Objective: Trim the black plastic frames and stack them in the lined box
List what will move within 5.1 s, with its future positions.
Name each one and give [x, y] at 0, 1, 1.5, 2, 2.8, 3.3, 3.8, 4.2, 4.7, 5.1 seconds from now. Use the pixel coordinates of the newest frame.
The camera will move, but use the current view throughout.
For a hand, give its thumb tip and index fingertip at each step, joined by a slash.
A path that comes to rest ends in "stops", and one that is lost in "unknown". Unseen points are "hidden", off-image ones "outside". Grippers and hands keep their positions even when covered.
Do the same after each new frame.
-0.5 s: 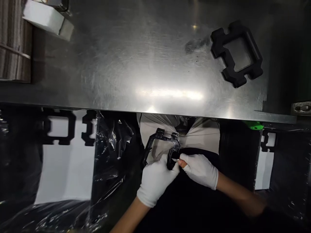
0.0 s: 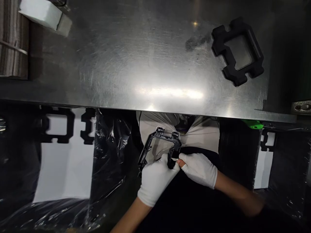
black plastic frame: [159, 149] [158, 149] [106, 126] [146, 81] [124, 91] [114, 119] [120, 150] [122, 162] [128, 157] [136, 155]
metal utility knife: [178, 161] [180, 157] [217, 127] [165, 107] [200, 89] [198, 91] stops
white sponge block: [40, 12] [40, 12] [40, 12] [40, 12] [40, 12] [40, 12] [40, 12] [40, 14] [128, 137] [143, 136]
left hand: [174, 160]/[166, 163] [175, 156]/[166, 164] [89, 124]/[113, 164] [145, 70]/[144, 105] [81, 72]/[98, 121] [56, 116]/[86, 148] unknown
right hand: [179, 160]/[182, 164] [182, 156]/[183, 163] [213, 126]/[207, 129] [170, 108]/[165, 106] [182, 86]/[176, 77] [178, 105]/[154, 107] [148, 98]/[145, 101] [32, 34]/[15, 14] [124, 147]/[113, 144] [143, 148]/[135, 147]

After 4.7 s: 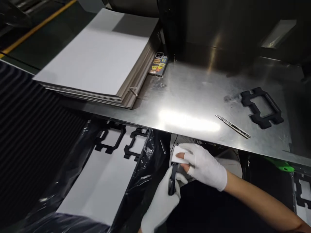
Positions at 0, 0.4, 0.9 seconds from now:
black plastic frame: [173, 173] [181, 172] [186, 172]
white sponge block: [180, 155] [189, 156] [193, 154]
left hand: [180, 193]/[182, 177] [184, 197]/[190, 179] [188, 196]/[194, 180]
right hand: [182, 161]/[177, 157] [192, 166]/[187, 163] [195, 167]/[191, 165]

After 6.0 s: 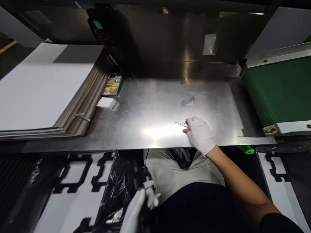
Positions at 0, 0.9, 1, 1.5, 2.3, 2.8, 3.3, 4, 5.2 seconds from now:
black plastic frame: [145, 194] [175, 181] [175, 181] [177, 181] [167, 185] [167, 186] [166, 187] [178, 187] [173, 189]
metal utility knife: [187, 126] [181, 199] [181, 198] [183, 197] [186, 200] [186, 201] [186, 197] [184, 202] [184, 195]
left hand: [146, 191]/[151, 186] [181, 202]/[181, 201] [181, 200]/[181, 201] [184, 199]/[182, 202] [181, 201]/[176, 197] [182, 201]/[175, 203] [185, 197]/[174, 209] [186, 206]/[184, 208] [179, 206]/[178, 204]
right hand: [185, 128]/[186, 125] [180, 198]/[185, 205] [180, 197]/[184, 203] [182, 196]/[185, 205] [185, 200]/[191, 208] [185, 201]/[190, 207] [186, 197]/[191, 209] [183, 202]/[186, 208] [183, 201]/[186, 202]

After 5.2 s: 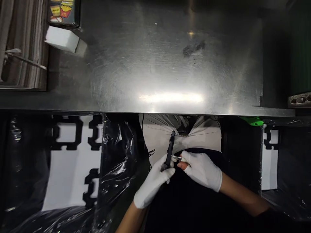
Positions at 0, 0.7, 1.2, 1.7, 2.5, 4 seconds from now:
black plastic frame: [170, 154] [165, 150] [160, 149] [163, 133] [172, 72] [154, 105]
metal utility knife: [181, 158] [185, 159] [180, 166] [213, 134] [177, 102] [211, 80]
left hand: [176, 168]/[174, 166] [176, 165]/[173, 162] [174, 164]/[169, 160] unknown
right hand: [179, 163]/[183, 164] [181, 162]/[174, 159] [181, 165]/[175, 163] [210, 137]/[203, 136] [181, 103]/[179, 101] [198, 104]/[193, 98]

